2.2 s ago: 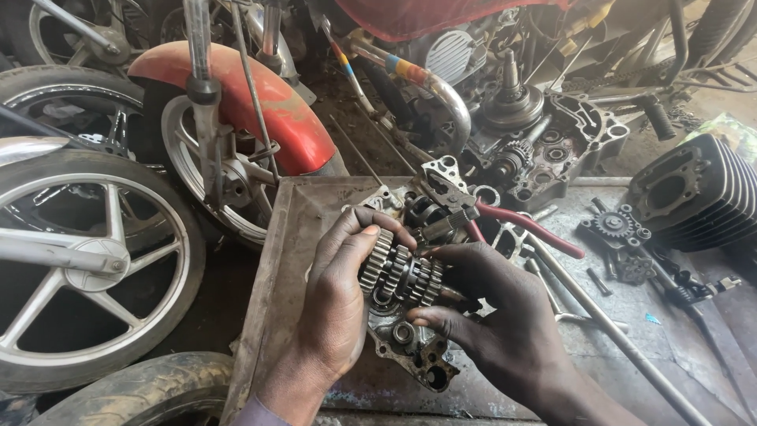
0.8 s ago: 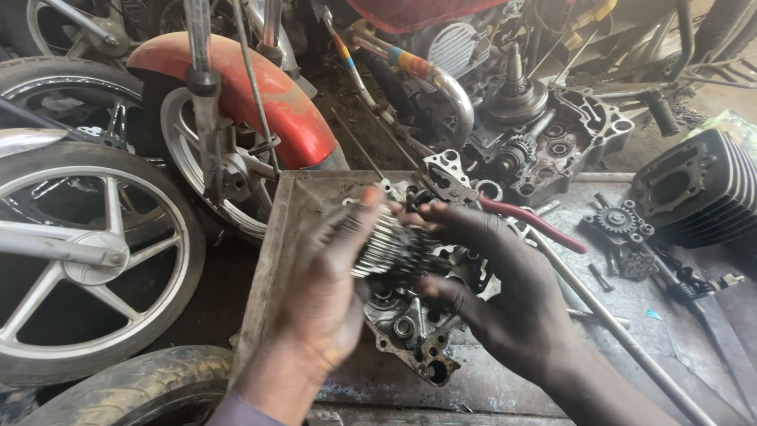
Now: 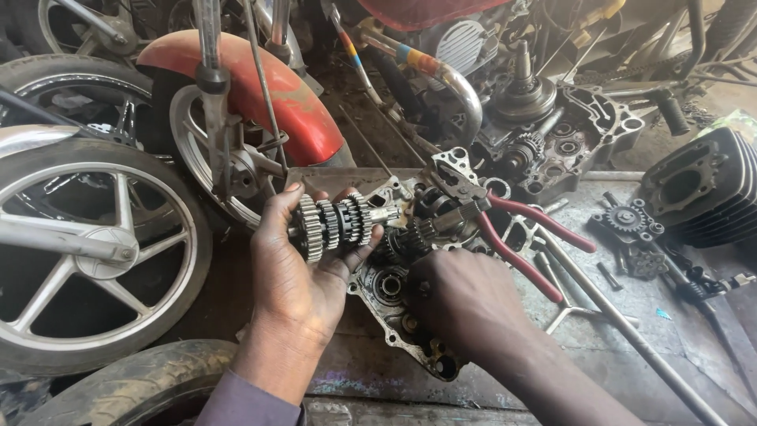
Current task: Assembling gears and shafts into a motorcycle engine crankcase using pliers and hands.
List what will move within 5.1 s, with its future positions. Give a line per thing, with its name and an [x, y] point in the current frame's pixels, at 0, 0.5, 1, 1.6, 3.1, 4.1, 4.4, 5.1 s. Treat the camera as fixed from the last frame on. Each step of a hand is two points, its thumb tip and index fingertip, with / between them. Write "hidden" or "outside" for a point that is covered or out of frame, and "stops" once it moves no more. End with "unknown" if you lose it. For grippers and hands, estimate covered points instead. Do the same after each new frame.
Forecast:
gear shaft with large gear cluster: [338, 224] [343, 224] [359, 230] [374, 238] [411, 256] [411, 262] stops
small metal bushing ring: hidden hidden [452, 214] [420, 236] hidden hidden hidden hidden
left hand: [300, 188]/[301, 190] [301, 191]/[307, 191] [315, 195]/[341, 201] [330, 197]/[379, 206] [390, 225]/[404, 232] [386, 224]/[408, 234] [391, 225]/[418, 240] [395, 225]/[419, 237]
right hand: [416, 294]/[421, 307] [412, 275]/[406, 286] [456, 226]/[452, 231] [430, 256]/[423, 230] [444, 270]/[438, 248] [440, 277]/[443, 252] [448, 281]/[448, 248] [447, 287]/[448, 254]

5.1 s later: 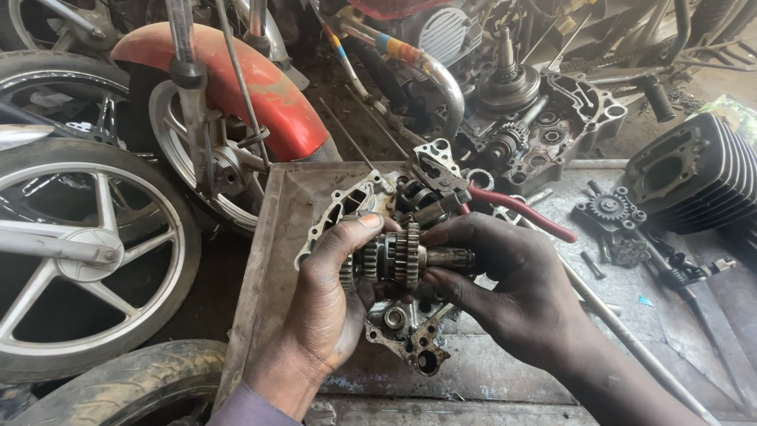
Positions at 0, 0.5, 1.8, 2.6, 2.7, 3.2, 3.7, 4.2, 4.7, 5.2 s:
left hand: [371, 220]/[396, 232] [387, 240]/[400, 239] [385, 237]/[383, 244] [388, 237]/[385, 239] [388, 236]/[379, 242] [389, 237]/[374, 249] [387, 233]/[380, 244] [384, 235]/[379, 245] [387, 234]/[378, 244] [379, 224]/[380, 238]
right hand: [423, 281]/[425, 248] [432, 274]/[426, 260] [420, 289]/[424, 266] [421, 292]/[427, 267] [421, 293]/[428, 268] [421, 292]/[428, 270] [419, 294]/[427, 271] [420, 293]/[429, 273] [427, 282]/[426, 269] [420, 287]/[419, 258]

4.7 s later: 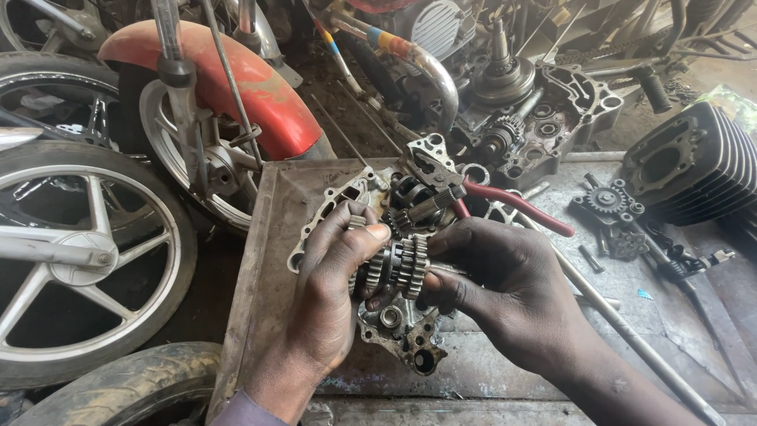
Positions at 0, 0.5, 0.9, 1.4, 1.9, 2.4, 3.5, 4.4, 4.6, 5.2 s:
gear shaft with large gear cluster: [393, 264] [392, 261] [402, 251] [404, 251] [380, 236] [331, 227] [283, 230] [291, 229] stops
left hand: [381, 231]/[373, 242] [373, 221]/[375, 235] [385, 224]/[406, 211] [386, 224]/[417, 205] [330, 203]/[391, 192] [268, 187]/[358, 193] [231, 192]/[306, 185] [238, 193]/[309, 186] [240, 194]/[307, 187] [244, 196]/[308, 188]
right hand: [423, 279]/[422, 266] [416, 284]/[415, 255] [436, 251]/[434, 235] [445, 237]/[449, 204] [429, 228]/[423, 195] [464, 211]/[456, 172] [448, 207]/[443, 164] [402, 217]/[400, 202] [408, 221]/[402, 205] [428, 217]/[443, 157]

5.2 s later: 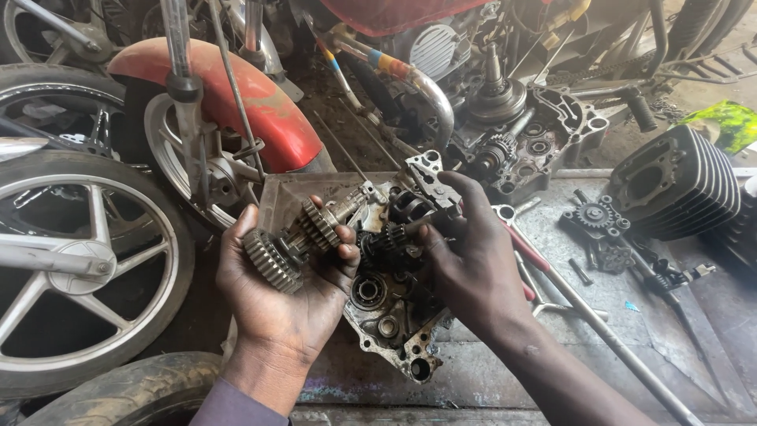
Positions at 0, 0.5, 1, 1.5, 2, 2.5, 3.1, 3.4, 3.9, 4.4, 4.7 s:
gear shaft with large gear cluster: [299, 243] [336, 251] [387, 245] [410, 236] [404, 234] [334, 234] [346, 241] [358, 261] [378, 260] stops
left hand: [251, 211]/[311, 203] [294, 212]/[341, 207] [359, 225]/[387, 202] [400, 239]/[407, 206] [385, 234]/[404, 215] [296, 226]/[343, 213] [300, 215]/[346, 214] [341, 225]/[352, 264] [376, 236]/[368, 252] [377, 239]/[340, 211] [379, 247]/[349, 210]
right hand: [425, 232]/[439, 175] [361, 316]/[375, 214] [387, 286]/[404, 213] [424, 235]/[396, 235] [458, 231]/[396, 247] [441, 243]/[409, 237] [426, 242]/[396, 238] [415, 247]/[386, 236] [382, 261]/[373, 274] [394, 252]/[379, 272] [394, 256]/[374, 270]

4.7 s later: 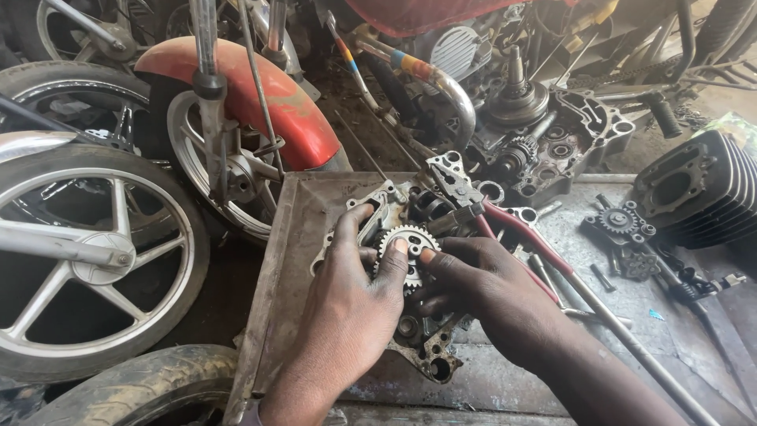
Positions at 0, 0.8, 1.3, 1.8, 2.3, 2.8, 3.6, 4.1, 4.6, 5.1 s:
gear shaft with large gear cluster: [407, 257] [410, 246] [519, 255] [654, 225] [623, 249] [597, 247] [605, 252] stops
long splined shaft with small gears: hidden hidden hidden hidden [439, 231] [439, 231] [439, 225] [431, 220] [429, 225] [421, 200]
left hand: [402, 244]/[372, 207] [399, 229]/[379, 209] [533, 273]/[494, 187] [545, 242]/[495, 182] [408, 241]/[404, 217] [400, 263]/[391, 204] [355, 273]/[393, 214] [389, 277]/[405, 208] [392, 272]/[417, 209] [419, 241]/[407, 193]
right hand: [417, 253]/[395, 267] [423, 256]/[439, 220] [544, 300]/[510, 216] [661, 265]/[677, 196] [598, 277]/[582, 237] [610, 281]/[576, 222] [477, 232]/[460, 198] [477, 215]/[458, 181] [467, 235]/[443, 195] [447, 248]/[439, 223]

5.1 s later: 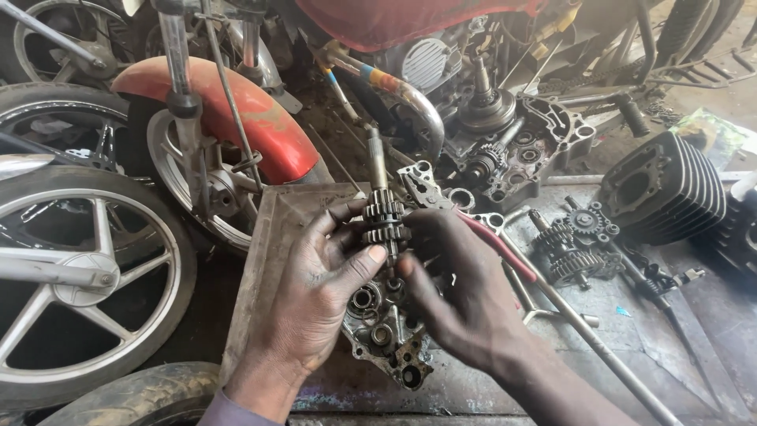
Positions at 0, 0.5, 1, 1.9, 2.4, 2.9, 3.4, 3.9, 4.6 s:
long splined shaft with small gears: [383, 211] [383, 231] [379, 245] [381, 249] [382, 248] [385, 249] [376, 249] [376, 248] [376, 255]
left hand: [383, 250]/[373, 203] [374, 238]/[372, 243] [371, 234]/[373, 223] [366, 226]/[374, 219] [358, 219]/[378, 216] [360, 221]/[381, 224] [345, 212]/[386, 230] [349, 214]/[375, 228] [361, 218]/[377, 230]
right hand: [406, 257]/[401, 231] [393, 272]/[413, 210] [390, 279]/[401, 221] [381, 287]/[391, 233] [384, 286]/[406, 236] [384, 288]/[408, 219] [395, 271]/[395, 231] [404, 262]/[401, 241] [383, 297]/[393, 233]

